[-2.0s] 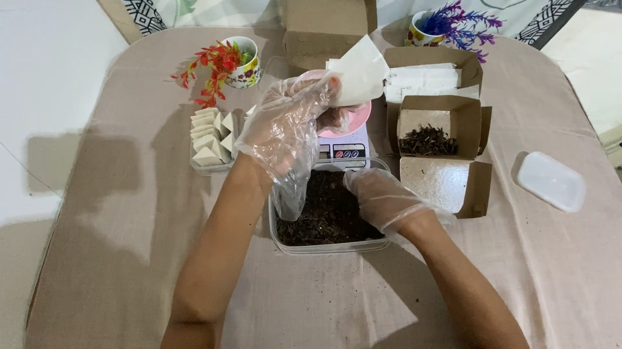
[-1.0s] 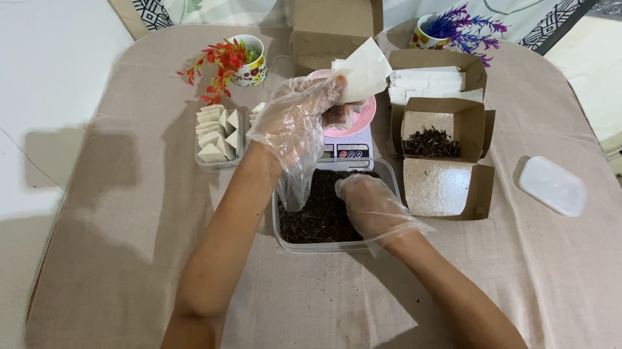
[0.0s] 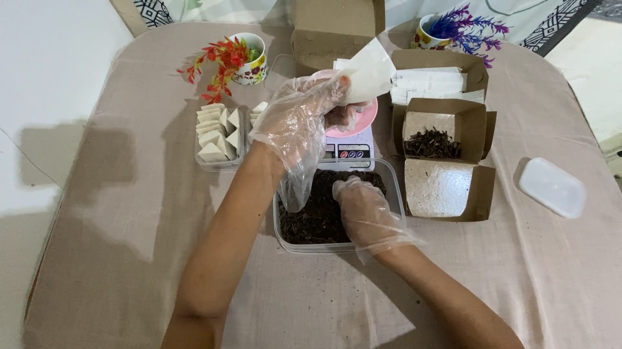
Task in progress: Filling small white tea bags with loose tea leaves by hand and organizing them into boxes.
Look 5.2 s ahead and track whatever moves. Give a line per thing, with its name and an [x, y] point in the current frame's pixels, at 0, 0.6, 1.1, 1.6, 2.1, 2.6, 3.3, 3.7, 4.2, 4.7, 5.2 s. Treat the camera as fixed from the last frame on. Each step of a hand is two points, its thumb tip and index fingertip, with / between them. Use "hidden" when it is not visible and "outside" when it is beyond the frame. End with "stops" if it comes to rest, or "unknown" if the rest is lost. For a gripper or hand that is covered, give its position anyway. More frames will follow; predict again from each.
white paper tea bag: [367, 74] [369, 76] [363, 99] [353, 169] [352, 169] [348, 170] [349, 175] [350, 170] [344, 166] stops
left hand: [352, 81]/[354, 83] [349, 86]/[351, 91] [347, 103]/[340, 118] [330, 174]/[331, 172] [325, 175]/[335, 171] [312, 175]/[336, 167] [337, 176]/[338, 172] [331, 174]/[336, 173] [330, 167]/[334, 168] [327, 165]/[330, 166] [327, 164]/[327, 167]
right hand: [356, 197]/[345, 199] [350, 197]/[342, 193] [366, 182]/[355, 173] [373, 161]/[371, 162] [379, 162]/[368, 161] [389, 167]/[370, 163] [386, 165]/[370, 166] [396, 169]/[382, 167] [367, 197]/[362, 193] [354, 223]/[350, 202] [348, 195]/[349, 200]

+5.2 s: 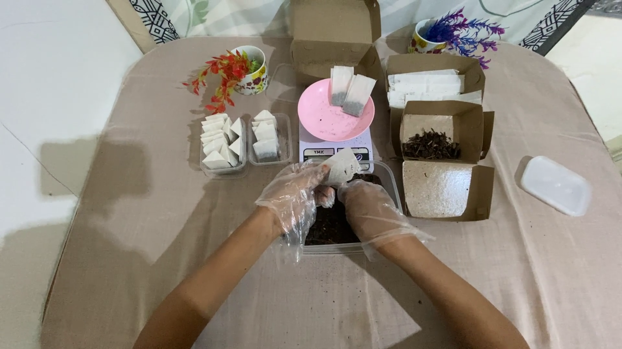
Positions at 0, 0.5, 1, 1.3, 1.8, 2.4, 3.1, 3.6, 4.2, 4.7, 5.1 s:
white paper tea bag: [340, 167] [342, 168] [347, 174] [349, 175] [351, 178] [348, 174] [355, 176] [353, 171] [345, 172] [338, 182] [344, 188]
left hand: [326, 168]/[326, 171] [324, 169]/[329, 173] [331, 176]/[336, 178] [333, 176]/[336, 176] [337, 177]/[340, 178] [334, 175]/[336, 177] [334, 189]/[342, 186] [347, 191]/[351, 180] [347, 180]/[344, 177] [334, 178]/[331, 177] [347, 185]/[337, 178]
right hand: [350, 198]/[352, 203] [372, 190]/[360, 186] [367, 169]/[360, 170] [378, 166]/[366, 166] [377, 176]/[364, 173] [367, 194]/[364, 170] [362, 169]/[366, 176] [361, 182]/[356, 180] [354, 186]/[349, 186] [351, 198]/[358, 192] [346, 199]/[342, 195]

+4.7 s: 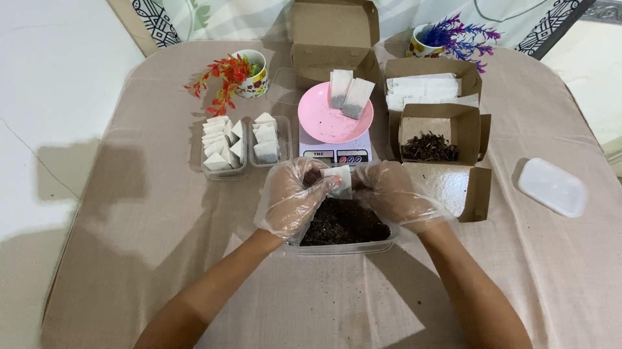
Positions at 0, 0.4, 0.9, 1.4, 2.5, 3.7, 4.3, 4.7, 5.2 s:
white paper tea bag: [337, 182] [343, 188] [336, 182] [343, 181] [330, 182] [335, 178] [346, 168] [337, 164] [340, 162]
left hand: [333, 178]/[330, 177] [345, 185]/[335, 178] [332, 170]/[323, 187] [346, 175]/[340, 179] [327, 165]/[326, 172] [330, 168]/[337, 170] [356, 187]/[334, 168] [330, 175]/[318, 167] [333, 183]/[324, 174]
right hand: [349, 198]/[356, 192] [344, 199]/[341, 195] [347, 203]/[347, 207] [336, 196]/[331, 200] [348, 195]/[342, 197] [340, 185]/[334, 181] [343, 172]/[341, 176] [346, 172]/[344, 165] [351, 162]/[349, 156]

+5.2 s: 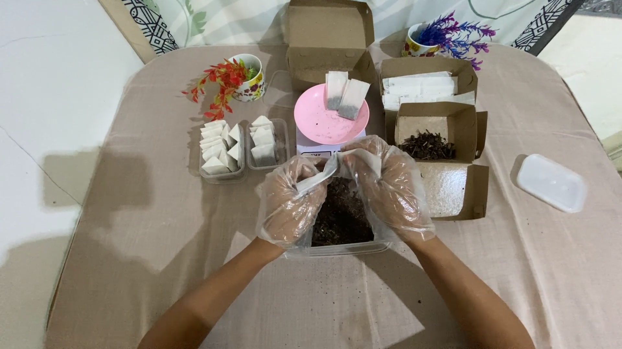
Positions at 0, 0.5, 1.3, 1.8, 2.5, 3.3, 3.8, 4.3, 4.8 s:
white paper tea bag: [334, 163] [334, 164] [332, 164] [328, 167] [340, 151] [337, 158] [343, 168] [373, 167] [356, 183]
left hand: [327, 184]/[319, 175] [335, 179]/[324, 177] [333, 177]/[322, 179] [330, 174]/[313, 183] [336, 167]/[326, 144] [340, 180]/[331, 166] [341, 182]/[337, 172] [333, 169]/[328, 159] [362, 195]/[355, 168]
right hand: [344, 163]/[343, 157] [338, 165]/[339, 165] [335, 164]/[333, 161] [329, 169]/[329, 166] [336, 164]/[331, 149] [336, 161]/[333, 163] [339, 168]/[339, 168] [370, 161]/[367, 163] [349, 175]/[347, 181]

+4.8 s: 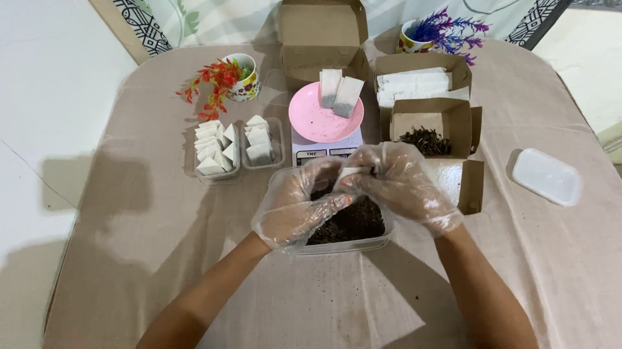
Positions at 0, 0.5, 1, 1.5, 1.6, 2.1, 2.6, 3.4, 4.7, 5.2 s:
white paper tea bag: [351, 181] [346, 179] [354, 172] [349, 164] [340, 132] [305, 95] stops
left hand: [357, 193]/[350, 167] [344, 199]/[346, 185] [345, 195]/[338, 191] [320, 177]/[325, 171] [321, 179]/[326, 174] [314, 180]/[320, 176] [315, 176]/[321, 174] [313, 189]/[318, 193] [310, 183]/[320, 176] [308, 181]/[317, 174]
right hand: [344, 173]/[343, 179] [346, 162]/[346, 169] [360, 161]/[355, 156] [350, 146]/[352, 153] [341, 131]/[342, 137] [306, 86]/[304, 82] [321, 73]/[318, 73] [333, 195]/[340, 198] [399, 88]/[397, 74] [403, 83]/[403, 82]

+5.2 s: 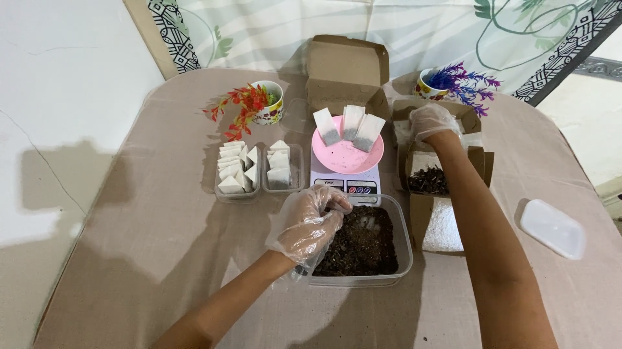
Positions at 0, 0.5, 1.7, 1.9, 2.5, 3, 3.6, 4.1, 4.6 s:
empty white paper tea bag: hidden hidden [416, 126] [418, 120] [450, 99] [377, 194] [365, 197] [364, 233] [372, 195]
left hand: [338, 213]/[348, 207] [340, 214]/[349, 209] [343, 211]/[349, 210] [342, 211]/[348, 207] [351, 207]/[353, 203] [372, 211]/[368, 207] [366, 202]/[367, 190] [368, 210]/[362, 219] [384, 202]/[378, 168]
right hand: [421, 125]/[421, 123] [420, 126]/[421, 124] [430, 124]/[435, 130] [431, 118]/[429, 119] [476, 94]/[468, 92] [385, 189]/[395, 205] [400, 206]/[396, 210] [378, 216]/[369, 218] [381, 208]/[373, 208]

